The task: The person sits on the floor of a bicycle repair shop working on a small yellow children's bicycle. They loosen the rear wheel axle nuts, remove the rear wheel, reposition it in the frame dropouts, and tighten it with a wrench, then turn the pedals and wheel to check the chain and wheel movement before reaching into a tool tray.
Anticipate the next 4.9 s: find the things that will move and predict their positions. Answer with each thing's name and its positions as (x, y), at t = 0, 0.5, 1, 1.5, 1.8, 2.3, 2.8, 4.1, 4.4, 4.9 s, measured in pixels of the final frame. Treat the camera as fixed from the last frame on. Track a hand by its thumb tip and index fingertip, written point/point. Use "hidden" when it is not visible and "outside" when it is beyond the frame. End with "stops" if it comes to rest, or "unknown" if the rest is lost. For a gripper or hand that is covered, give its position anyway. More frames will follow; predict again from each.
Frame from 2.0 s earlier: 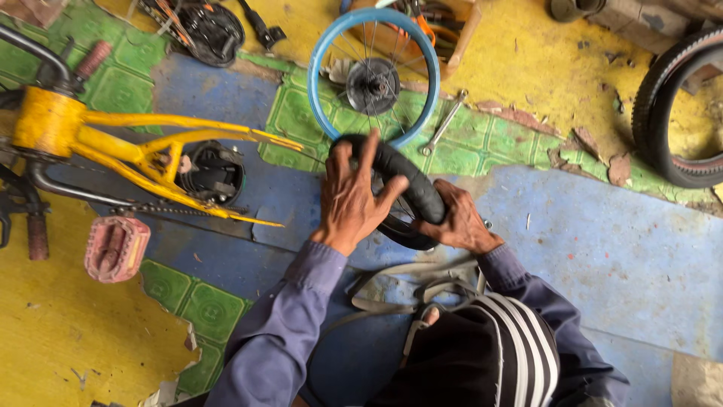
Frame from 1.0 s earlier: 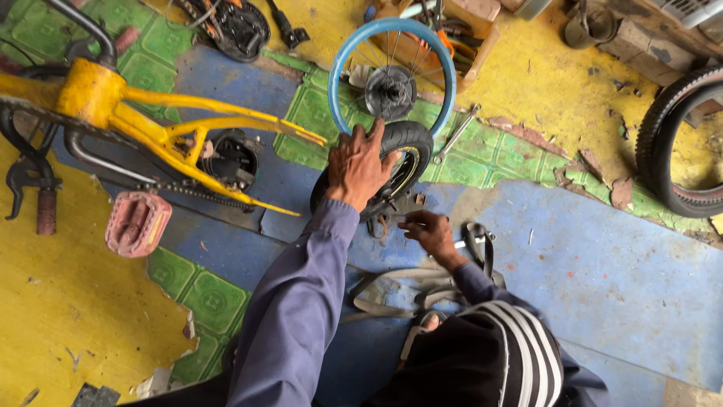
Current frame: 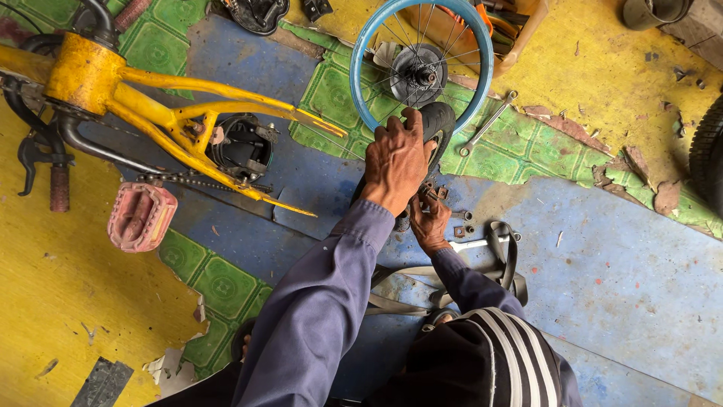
small bicycle wheel with black tire: (407, 164) (470, 133) (490, 136) (445, 170) (425, 168) (428, 162) (429, 165) (412, 168) (396, 178) (388, 174)
left hand: (437, 143)/(412, 111) (500, 111)/(473, 75) (544, 101)/(513, 53) (480, 149)/(451, 110) (452, 151)/(426, 114) (456, 145)/(430, 112) (459, 147)/(433, 114) (433, 156)/(413, 124) (423, 168)/(407, 135) (413, 165)/(397, 135)
right hand: (415, 186)/(419, 187) (462, 165)/(463, 166) (468, 176)/(475, 177) (416, 210)/(434, 205) (409, 203)/(423, 202) (423, 198)/(430, 203) (420, 198)/(430, 204) (402, 198)/(404, 195) (382, 210)/(383, 197) (369, 204)/(374, 191)

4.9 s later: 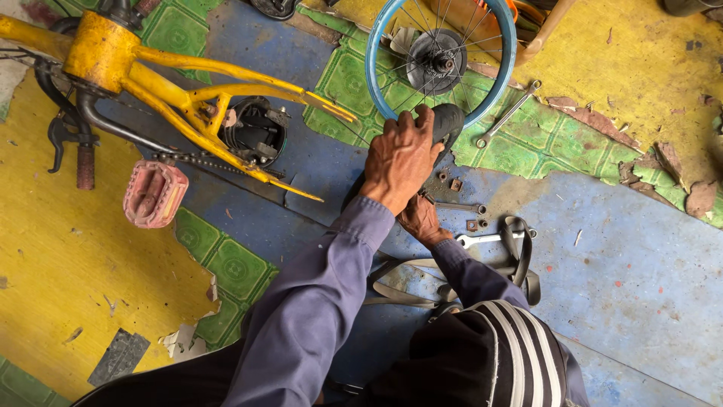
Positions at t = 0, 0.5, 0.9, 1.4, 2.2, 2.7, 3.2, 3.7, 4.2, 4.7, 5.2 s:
left hand: (440, 147)/(421, 108) (437, 146)/(420, 107) (430, 151)/(414, 115) (448, 161)/(432, 121) (455, 159)/(442, 117) (450, 152)/(435, 113) (449, 156)/(434, 117) (453, 154)/(437, 114) (459, 153)/(443, 112) (455, 153)/(439, 112) (449, 152)/(433, 113)
right hand: (384, 194)/(391, 179) (380, 195)/(383, 176) (375, 197)/(380, 176) (383, 205)/(392, 188) (384, 207)/(398, 180) (383, 201)/(396, 177) (379, 203)/(392, 176) (381, 202)/(399, 178) (384, 204)/(399, 187) (382, 202)/(394, 182) (397, 197)/(401, 190)

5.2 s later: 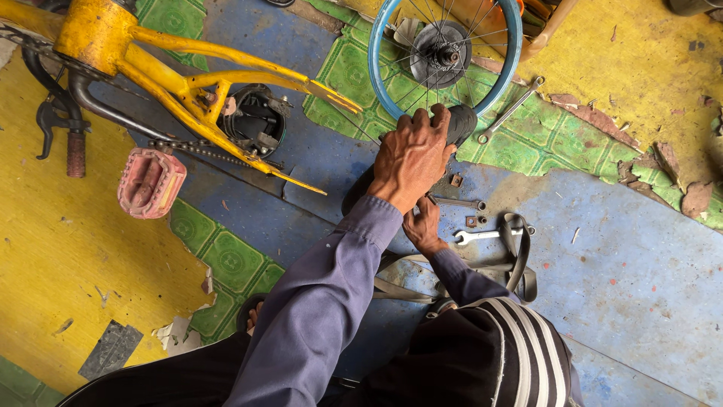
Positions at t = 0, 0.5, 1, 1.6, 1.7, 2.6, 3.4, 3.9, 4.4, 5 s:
right hand: (398, 192)/(402, 185) (403, 199)/(407, 203) (411, 200)/(413, 194) (400, 199)/(408, 190) (401, 198)/(407, 192) (404, 200)/(408, 196) stops

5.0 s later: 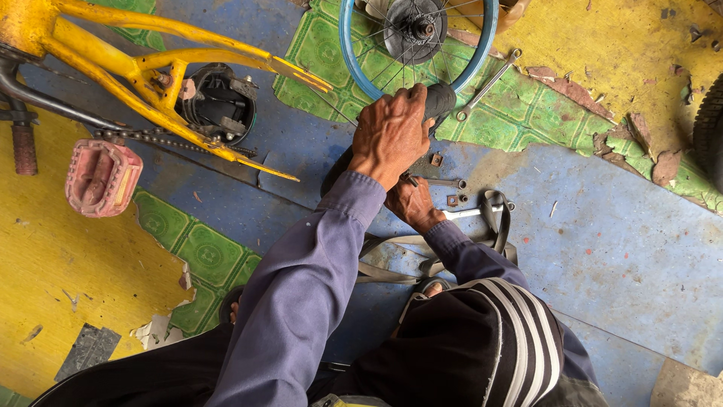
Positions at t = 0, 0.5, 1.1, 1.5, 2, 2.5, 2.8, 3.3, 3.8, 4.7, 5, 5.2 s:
small bicycle wheel with black tire: (392, 140) (393, 141) (392, 143) (389, 145) (394, 150) (389, 179) (364, 194) (331, 188) (322, 195) (321, 201) (367, 211) (397, 215)
left hand: (431, 124)/(417, 92) (431, 125)/(418, 93) (431, 127)/(418, 95) (427, 130)/(414, 98) (431, 136)/(418, 102) (437, 181)/(423, 137) (396, 206)/(387, 161) (281, 209)/(264, 191) (286, 202)/(271, 187) (263, 190)/(282, 191) (299, 217)/(315, 222) (327, 211)/(337, 219)
right hand: (378, 186)/(383, 182) (377, 186)/(384, 183) (376, 189)/(383, 184) (373, 191)/(381, 186) (382, 195)/(386, 190) (453, 178)/(476, 166) (411, 220)/(418, 155) (339, 191)/(348, 150) (326, 190)/(346, 150) (328, 164)/(357, 150) (413, 150)/(413, 169) (446, 170)/(429, 180)

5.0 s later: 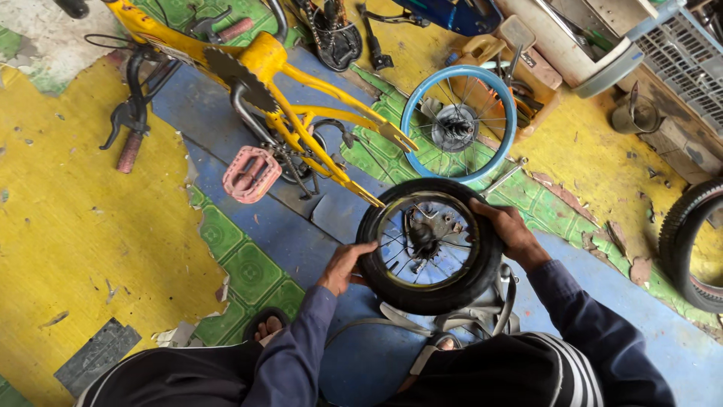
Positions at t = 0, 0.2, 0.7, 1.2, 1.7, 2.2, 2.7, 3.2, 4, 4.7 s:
small bicycle wheel with black tire: (428, 244) (451, 251) (467, 240) (452, 235) (451, 205) (422, 167) (417, 131) (416, 124) (407, 120) (403, 117)
left hand: (373, 239)/(378, 249) (403, 235)/(403, 247) (427, 212)/(424, 229) (415, 200)/(414, 218) (362, 199)/(367, 199) (349, 166)/(352, 148) (356, 149)/(359, 131) (359, 149)/(355, 129) (354, 148)/(351, 141) (351, 151)/(350, 133)
right hand: (474, 202)/(467, 217) (491, 224)/(473, 231) (537, 228)/(501, 233) (479, 264)/(488, 232) (477, 221)/(492, 203) (436, 180)/(454, 166) (433, 155)/(449, 137) (430, 146)/(443, 129) (414, 134)/(434, 121) (405, 135)/(429, 120)

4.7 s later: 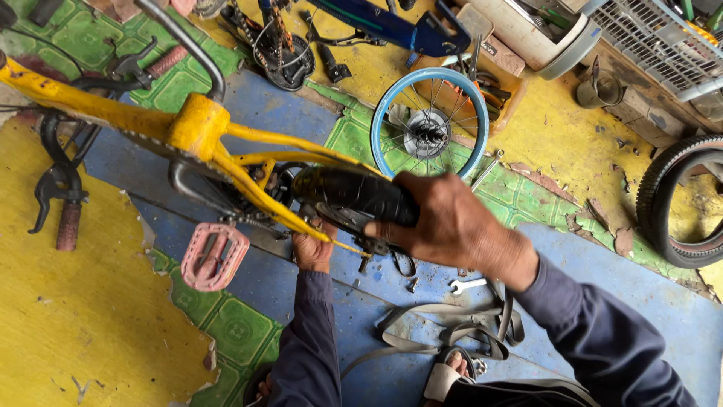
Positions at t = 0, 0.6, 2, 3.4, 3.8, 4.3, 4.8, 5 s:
small bicycle wheel with black tire: (365, 208) (366, 190) (369, 218) (351, 204) (380, 210) (443, 189) (454, 187) (459, 186)
left hand: (314, 211)/(310, 189) (302, 201)/(307, 176) (313, 205)/(314, 183) (308, 199)/(313, 175) (334, 250)/(337, 240) (346, 227)/(346, 213) (318, 240)/(337, 205) (315, 230)/(316, 205)
right hand: (371, 233)/(395, 204) (374, 216)/(390, 188) (371, 198)/(407, 196) (361, 181)/(388, 181) (373, 193)/(404, 190) (421, 188)/(440, 185) (418, 187)/(441, 185) (423, 183)/(444, 182)

